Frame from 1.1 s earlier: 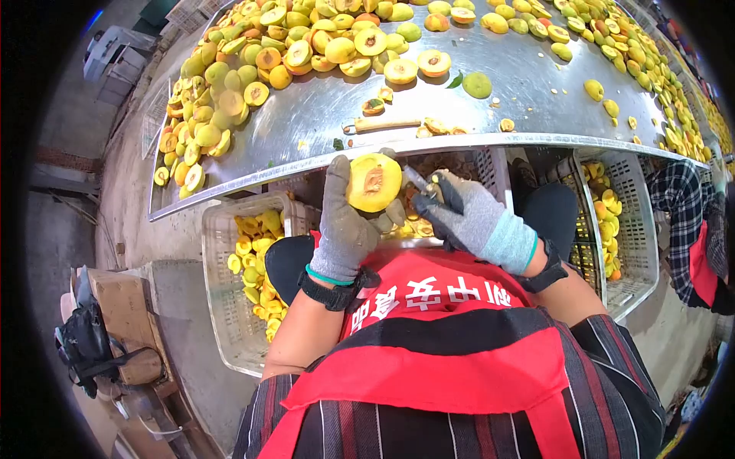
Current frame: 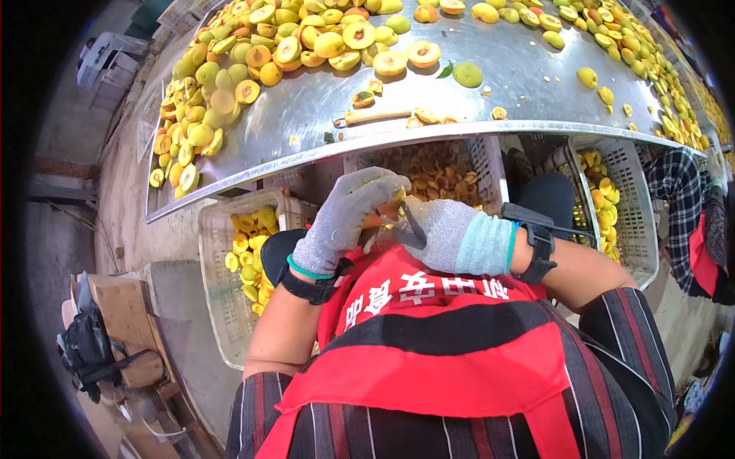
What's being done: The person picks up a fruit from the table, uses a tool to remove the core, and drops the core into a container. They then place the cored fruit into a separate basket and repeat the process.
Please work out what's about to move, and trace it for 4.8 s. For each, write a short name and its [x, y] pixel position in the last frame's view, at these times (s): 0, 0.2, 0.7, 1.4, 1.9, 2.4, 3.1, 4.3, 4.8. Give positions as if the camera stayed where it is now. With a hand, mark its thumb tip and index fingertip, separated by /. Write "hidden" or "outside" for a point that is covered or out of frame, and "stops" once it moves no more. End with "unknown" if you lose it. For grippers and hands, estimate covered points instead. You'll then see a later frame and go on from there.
yellow peach half: [385, 211] [383, 195] [389, 193] [381, 169] [243, 229] hidden hidden hidden hidden
wooden-handled paring knife: [416, 227] [423, 236] [425, 233] [462, 232] [497, 184] [466, 104] [473, 105] stops
heap of peach halves: [308, 29] [308, 29] [308, 29] [308, 29] [308, 29] [308, 29] [282, 35] [271, 86] [282, 99]
left hand: [390, 189]/[403, 188] [373, 169]/[401, 172] [382, 168]/[401, 167] [345, 148]/[395, 140] [236, 220]/[242, 212] [201, 145]/[183, 140] [206, 73]/[188, 72] [240, 73]/[244, 63] [245, 79]/[239, 64]
right hand: [397, 238]/[398, 221] [388, 232]/[390, 229] [392, 231]/[394, 241] [435, 171]/[425, 190] [492, 142]/[478, 158] [461, 103]/[471, 85] [365, 5]/[382, 9] [278, 46]/[269, 48] [279, 49]/[285, 44]

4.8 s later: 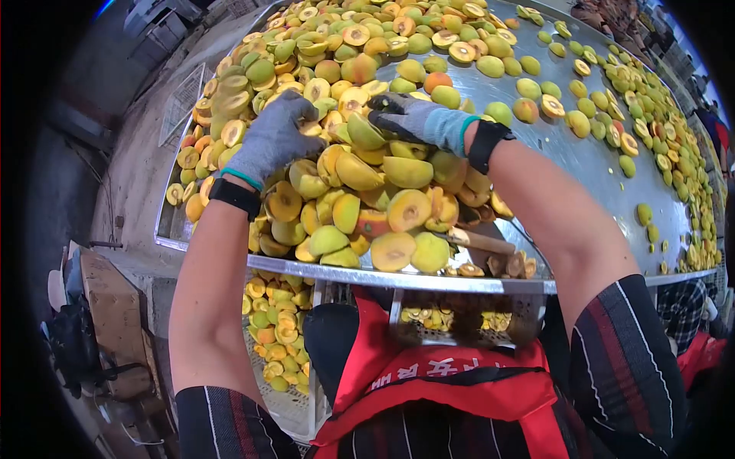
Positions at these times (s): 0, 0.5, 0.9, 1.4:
wooden-handled loop corer: [478, 240] [474, 238] [533, 238] [511, 341]
orange-blushed peach half: hidden [407, 316] [439, 333] [472, 342]
left hand: [316, 142]/[311, 115] [357, 282]/[414, 286] [403, 311]/[450, 308] [456, 318]/[480, 304]
right hand: [373, 120]/[375, 105] [479, 255]/[483, 237] [526, 264]/[526, 246] [515, 358]/[497, 341]

